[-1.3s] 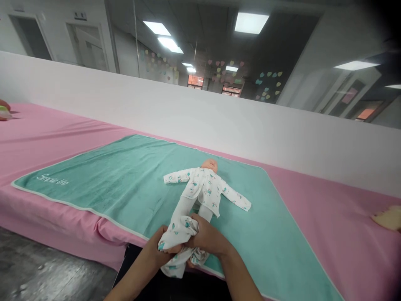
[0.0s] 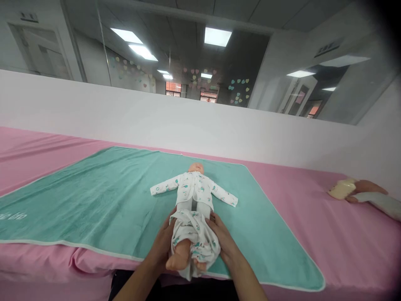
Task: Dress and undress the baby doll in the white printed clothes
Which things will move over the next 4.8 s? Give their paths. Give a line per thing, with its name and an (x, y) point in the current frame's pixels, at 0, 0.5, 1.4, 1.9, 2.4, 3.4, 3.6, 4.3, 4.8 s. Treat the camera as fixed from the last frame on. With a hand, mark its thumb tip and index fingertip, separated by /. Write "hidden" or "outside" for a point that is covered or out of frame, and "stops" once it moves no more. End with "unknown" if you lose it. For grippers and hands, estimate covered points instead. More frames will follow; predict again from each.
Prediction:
white printed baby pants: (195, 236) (195, 244) (197, 241) (198, 236) (197, 244) stops
right hand: (207, 218)/(204, 213) (214, 239)/(217, 242) (209, 214)/(207, 217) (205, 222)/(203, 202) (220, 201)/(225, 194) (231, 198)/(233, 198) (236, 200)/(235, 199) (241, 204)/(238, 200) (212, 224)/(214, 226)

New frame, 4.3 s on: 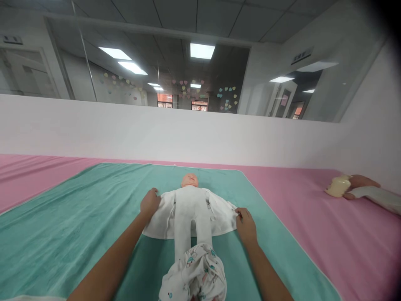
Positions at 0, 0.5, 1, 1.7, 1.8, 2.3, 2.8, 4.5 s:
white printed baby pants: (195, 273) (195, 276) (193, 268) (194, 251) (195, 250) (194, 236) (196, 234) (193, 239)
left hand: (158, 196)/(158, 193) (182, 257)/(182, 260) (188, 242)/(190, 237) (178, 234)/(179, 233) (176, 236)/(178, 230) (182, 201)/(179, 203) (179, 217)/(178, 216) (175, 218)/(179, 214)
right hand: (240, 217)/(236, 213) (209, 249)/(212, 250) (215, 243)/(204, 234) (209, 217)/(203, 201) (211, 221)/(203, 202) (207, 201)/(203, 203) (208, 203)/(204, 200) (205, 207)/(202, 206)

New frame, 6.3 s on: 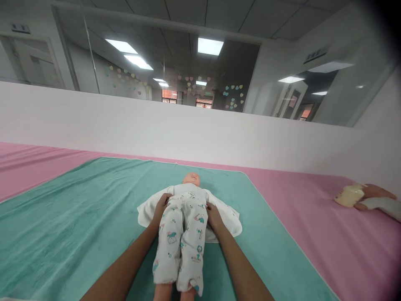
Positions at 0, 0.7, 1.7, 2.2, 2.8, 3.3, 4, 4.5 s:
white printed baby pants: (182, 236) (184, 239) (187, 230) (185, 229) (187, 230) (190, 226) stops
left hand: (173, 203)/(172, 199) (176, 196)/(177, 200) (184, 196)/(177, 198) (176, 191)/(176, 193) (171, 205)/(173, 207) (183, 205)/(185, 204) (183, 204)/(185, 202) (184, 210)/(188, 205)
right hand: (203, 208)/(200, 205) (197, 199)/(196, 198) (203, 195)/(203, 199) (202, 193)/(201, 196) (205, 198)/(205, 205) (205, 202)/(203, 201) (207, 207)/(203, 207) (205, 214)/(202, 214)

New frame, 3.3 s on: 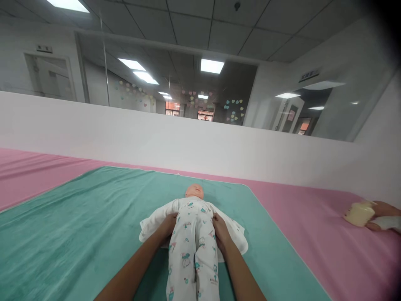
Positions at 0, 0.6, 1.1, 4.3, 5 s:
left hand: (187, 220)/(189, 220) (187, 219)/(189, 217) (188, 227)/(193, 220) (178, 207)/(179, 209) (181, 210)/(184, 205)
right hand: (210, 217)/(207, 217) (211, 223)/(208, 223) (210, 231)/(206, 230) (204, 225)/(202, 218) (203, 227)/(204, 212)

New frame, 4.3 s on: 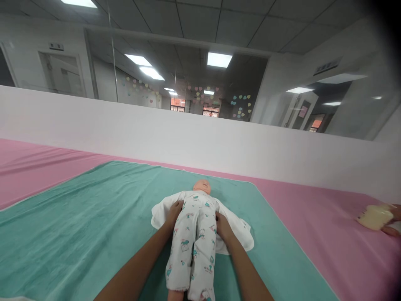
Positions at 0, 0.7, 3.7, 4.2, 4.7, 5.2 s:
white printed baby pants: (194, 238) (197, 239) (205, 237) (201, 237) (199, 237) (201, 263)
baby doll: (199, 213) (200, 214) (203, 209) (202, 210) (201, 212) (200, 232)
left hand: (184, 201)/(184, 203) (187, 205)/(189, 199) (195, 212)/(197, 206) unknown
right hand: (210, 219)/(207, 212) (208, 222)/(210, 207) (215, 213)/(210, 211) unknown

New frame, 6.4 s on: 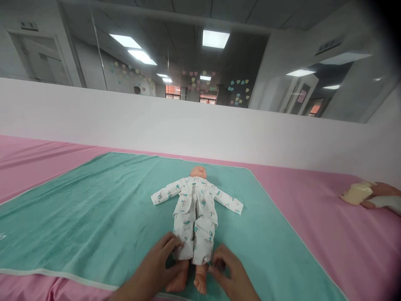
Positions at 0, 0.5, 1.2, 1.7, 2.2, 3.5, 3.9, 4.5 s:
white printed baby pants: (195, 232) (193, 234) (183, 248) (179, 255) (185, 254) (194, 248) (194, 247) (193, 251)
left hand: (180, 261)/(184, 249) (176, 250)/(180, 251) (179, 260)/(183, 249) (176, 261)/(177, 263) (163, 260)/(171, 254) outside/(178, 277) (186, 287)/(197, 280) (195, 271)/(207, 260)
right hand: (211, 266)/(213, 268) (189, 256)/(185, 249) (188, 252)/(186, 254) (187, 262)/(183, 255) (193, 276)/(186, 271) outside (215, 282)/(213, 272) (212, 279)/(217, 292)

